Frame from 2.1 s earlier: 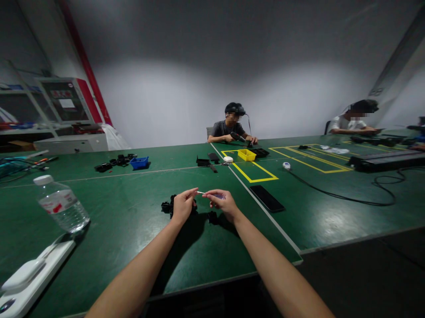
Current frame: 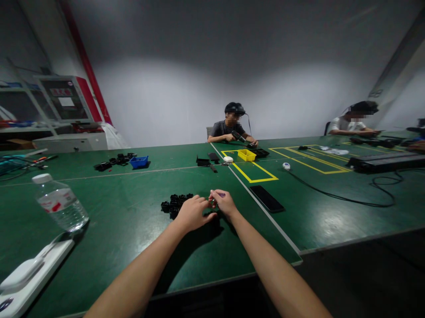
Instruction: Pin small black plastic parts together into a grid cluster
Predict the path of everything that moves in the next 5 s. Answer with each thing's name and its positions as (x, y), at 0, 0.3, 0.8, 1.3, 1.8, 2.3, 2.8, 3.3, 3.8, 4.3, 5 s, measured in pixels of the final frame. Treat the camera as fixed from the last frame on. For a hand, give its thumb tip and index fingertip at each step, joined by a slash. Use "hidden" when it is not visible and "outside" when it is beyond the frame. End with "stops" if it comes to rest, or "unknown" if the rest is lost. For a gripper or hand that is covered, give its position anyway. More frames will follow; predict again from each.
small purple-handled screwdriver: (218, 194) (219, 194) (220, 193) (219, 195) (219, 197) (216, 199) (215, 199) (214, 200) stops
small black plastic part: (214, 218) (211, 216) (204, 205) (200, 202) stops
left hand: (214, 213)/(211, 208) (214, 224)/(211, 213) (207, 210)/(204, 203) (204, 205)/(203, 198) (204, 207)/(206, 198) (202, 208)/(206, 201) (205, 208)/(205, 199) (204, 208)/(202, 201) (202, 205)/(202, 198) (201, 205)/(203, 197) (202, 208)/(203, 202)
right hand: (209, 190)/(210, 199) (210, 189)/(211, 199) (218, 183)/(216, 195) (216, 185)/(215, 199) (211, 189)/(210, 202) (207, 194)/(208, 205) (207, 196)/(206, 201) (205, 199)/(204, 201) (206, 202)/(205, 199) (205, 203)/(207, 204) (204, 199)/(208, 208)

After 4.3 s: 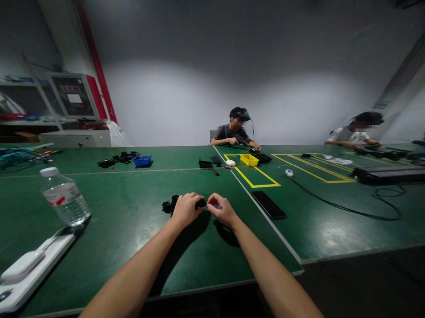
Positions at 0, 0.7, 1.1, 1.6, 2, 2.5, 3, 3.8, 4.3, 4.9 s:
small purple-handled screwdriver: (214, 206) (215, 204) (217, 203) (217, 202) (218, 197) stops
left hand: (202, 207)/(204, 199) (203, 210)/(205, 204) (206, 211)/(206, 205) (205, 206)/(204, 198) (202, 200)/(199, 194) (206, 209)/(205, 202) (205, 213)/(203, 207) (205, 213)/(202, 210) (199, 212)/(199, 211) (202, 209)/(199, 209)
right hand: (207, 205)/(209, 206) (206, 201)/(210, 210) (209, 197)/(211, 208) (208, 198)/(211, 207) (219, 189)/(217, 198) (224, 186)/(222, 195) (222, 187)/(221, 196) stops

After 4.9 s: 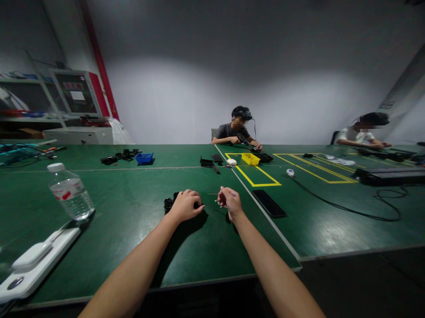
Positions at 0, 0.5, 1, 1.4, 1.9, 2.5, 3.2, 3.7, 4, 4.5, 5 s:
small black plastic part: hidden hidden hidden (177, 195) (180, 186) (210, 208) (212, 212) stops
left hand: (203, 207)/(200, 207) (186, 191)/(183, 194) (181, 191)/(177, 195) (182, 192)/(177, 198) (184, 188)/(181, 186) (213, 212)/(212, 210) (214, 218)/(212, 213) (213, 218)/(212, 211) (215, 217)/(212, 211) (211, 207)/(212, 201) (211, 204)/(213, 201)
right hand: (220, 187)/(220, 196) (220, 187)/(219, 196) (220, 187)/(219, 195) (222, 186)/(222, 191) (217, 196)/(218, 199) (219, 204)/(220, 201) (221, 202)/(220, 201) (221, 202)/(222, 199) (222, 201)/(222, 199) (213, 197)/(220, 197) (210, 201)/(218, 200)

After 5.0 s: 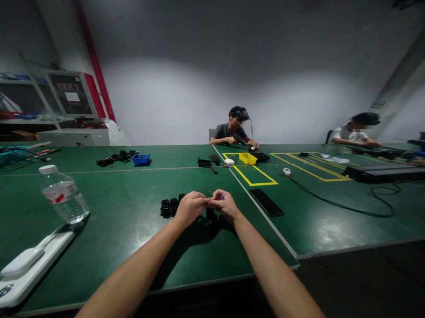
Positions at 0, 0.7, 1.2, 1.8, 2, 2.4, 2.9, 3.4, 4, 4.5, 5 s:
small purple-handled screwdriver: (220, 197) (220, 197) (216, 193) (215, 196) (214, 195) (211, 195) stops
left hand: (209, 204)/(211, 201) (205, 200)/(207, 203) (202, 197)/(204, 198) (202, 196)/(204, 196) (201, 195)/(204, 194) (197, 193)/(200, 190) (196, 191)/(199, 189) (196, 192)/(200, 189) (196, 191)/(200, 190) (197, 193)/(202, 190) (194, 189)/(198, 189)
right hand: (207, 202)/(215, 200) (206, 201)/(215, 200) (224, 183)/(214, 192) (220, 185)/(215, 195) (219, 186)/(214, 194) (211, 193)/(214, 195) (207, 199)/(210, 197) (207, 196)/(210, 196) (205, 200)/(209, 198) (207, 196)/(210, 197) (206, 200)/(208, 197)

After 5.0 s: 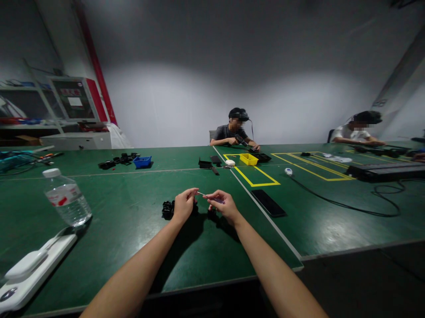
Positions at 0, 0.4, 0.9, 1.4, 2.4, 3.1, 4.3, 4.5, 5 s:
small purple-handled screwdriver: (212, 199) (212, 199) (213, 198) (211, 197) (213, 197) (224, 193) (221, 195) (218, 196) (217, 197)
small black plastic part: (211, 215) (211, 215) (211, 215) (211, 215) (211, 215) (211, 215) (204, 204) stops
left hand: (195, 191)/(199, 190) (197, 193)/(201, 191) (199, 195)/(203, 192) (197, 193)/(200, 190) (199, 194)/(202, 193) (213, 213)/(212, 197) (205, 210)/(210, 198) stops
right hand: (207, 201)/(209, 199) (207, 202)/(209, 200) (207, 199)/(209, 198) (209, 197)/(211, 198) (209, 196)/(209, 197) (220, 186)/(221, 197) (213, 191)/(214, 199) (210, 195)/(211, 202) (209, 196)/(210, 202)

